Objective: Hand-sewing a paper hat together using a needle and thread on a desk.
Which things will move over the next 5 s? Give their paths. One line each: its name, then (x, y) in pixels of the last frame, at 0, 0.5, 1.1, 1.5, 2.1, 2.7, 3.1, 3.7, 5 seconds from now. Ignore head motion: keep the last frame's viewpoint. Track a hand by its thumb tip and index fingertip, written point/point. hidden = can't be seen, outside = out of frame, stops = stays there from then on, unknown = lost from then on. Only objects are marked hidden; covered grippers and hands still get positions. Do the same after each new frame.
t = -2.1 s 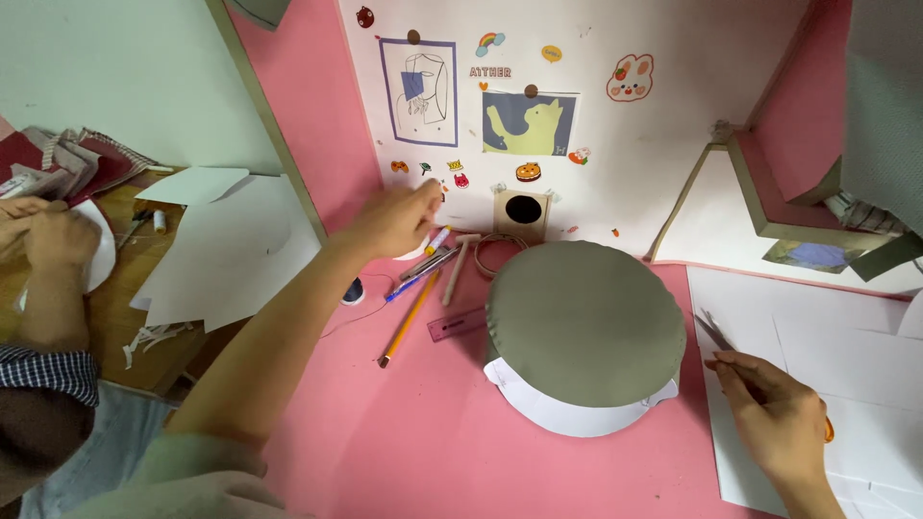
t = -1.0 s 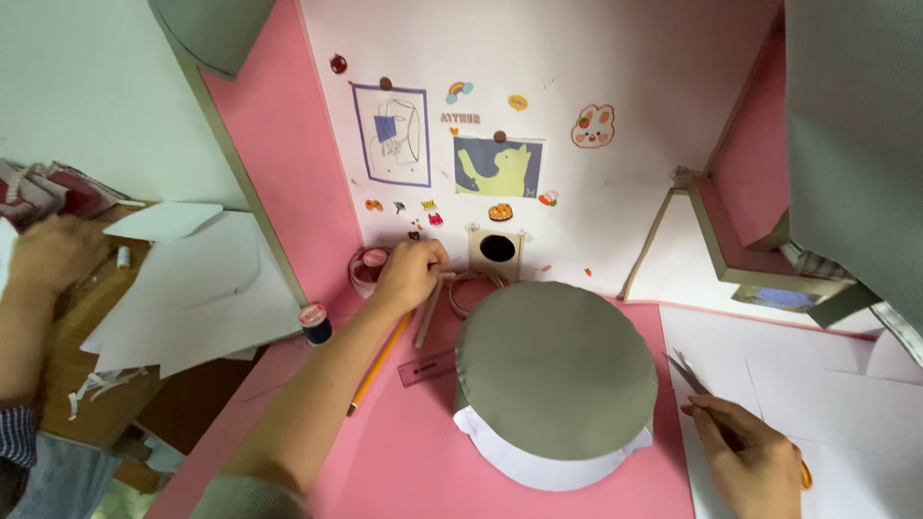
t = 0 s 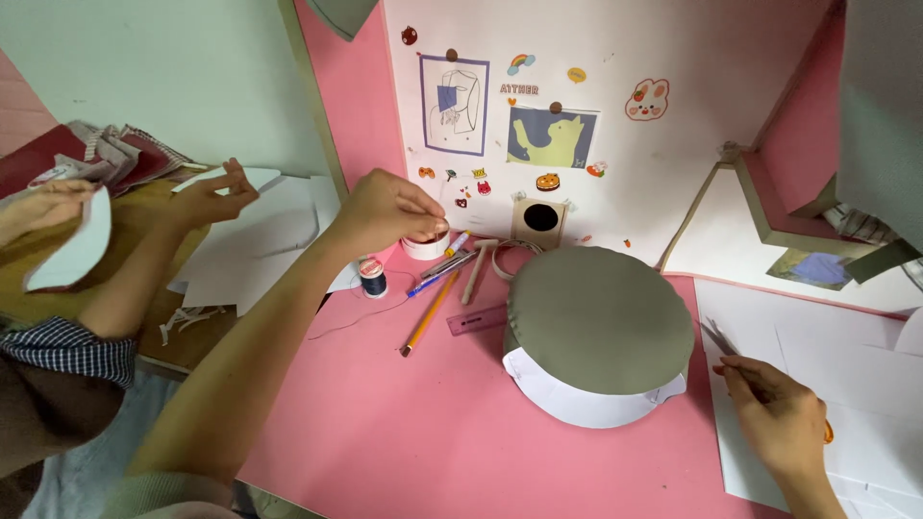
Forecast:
left hand: (444, 227)/(443, 218) (504, 245)/(511, 243) (485, 219)/(501, 225) (541, 177)/(536, 175) (680, 253)/(707, 267) (560, 273)/(567, 253) (536, 379)/(535, 283) (515, 380)/(526, 281) (526, 362)/(533, 280)
right hand: (736, 372)/(722, 365) (734, 372)/(725, 363) (736, 372)/(728, 363) (732, 369)/(720, 363) (733, 371)/(721, 361) (733, 377)/(726, 361) (747, 376)/(737, 361) (756, 367)/(751, 366) (729, 361)/(732, 357)

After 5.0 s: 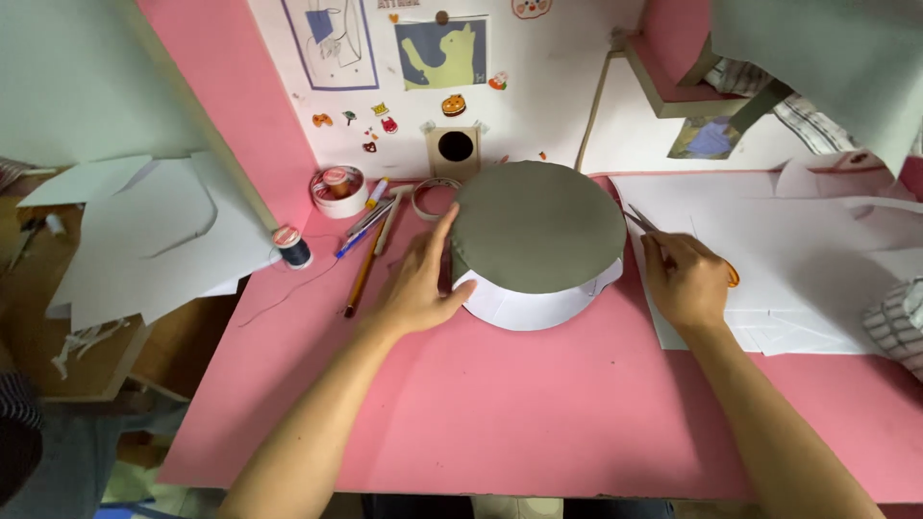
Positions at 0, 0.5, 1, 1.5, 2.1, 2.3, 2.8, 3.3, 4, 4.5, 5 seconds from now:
grey-green paper hat with white brim: (538, 242) (509, 264) (469, 223) (506, 275) (536, 238) (538, 221) (484, 259) (500, 265) (508, 266) (508, 266) (498, 269)
needle with dark thread: hidden hidden hidden hidden hidden hidden (610, 239) (602, 239) (560, 246) (521, 262) hidden
left hand: (469, 288)/(456, 205) (419, 247)/(446, 216) (384, 226)/(394, 233) (399, 229)/(407, 233) (424, 231)/(433, 241) (441, 236)/(459, 242) (444, 220)/(437, 210) (412, 251)/(411, 219) (493, 250)/(501, 237) (499, 264)/(506, 259) (337, 229)/(337, 243)
right hand: (648, 240)/(650, 236) (652, 248)/(655, 241) (606, 268)/(618, 275) (603, 250)/(603, 239) (594, 270)/(608, 220) (618, 237)/(595, 230) (624, 244)/(622, 233) (612, 254)/(619, 245) (573, 264)/(575, 239) (545, 279)/(548, 257) (543, 331)/(546, 263)

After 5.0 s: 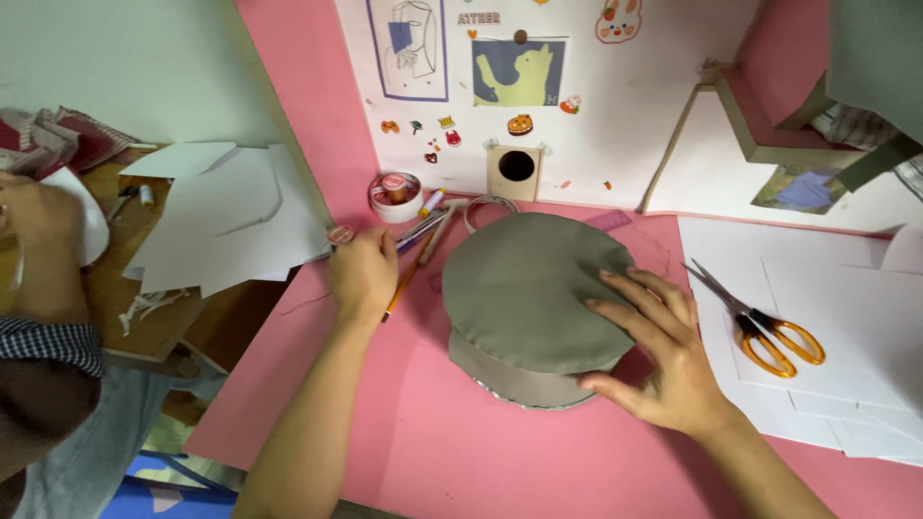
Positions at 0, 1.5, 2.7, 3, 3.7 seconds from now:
grey-green paper hat with white brim: (538, 307) (567, 288) (569, 245) (576, 250) (580, 227)
left hand: (384, 235)/(382, 249) (498, 283)/(503, 248) (525, 281)/(501, 277) (532, 285)/(516, 228) (549, 323)/(533, 257)
right hand: (578, 383)/(592, 308) (661, 277)/(654, 249) (611, 318)/(654, 248) (627, 306)/(706, 245) (623, 321)/(669, 242)

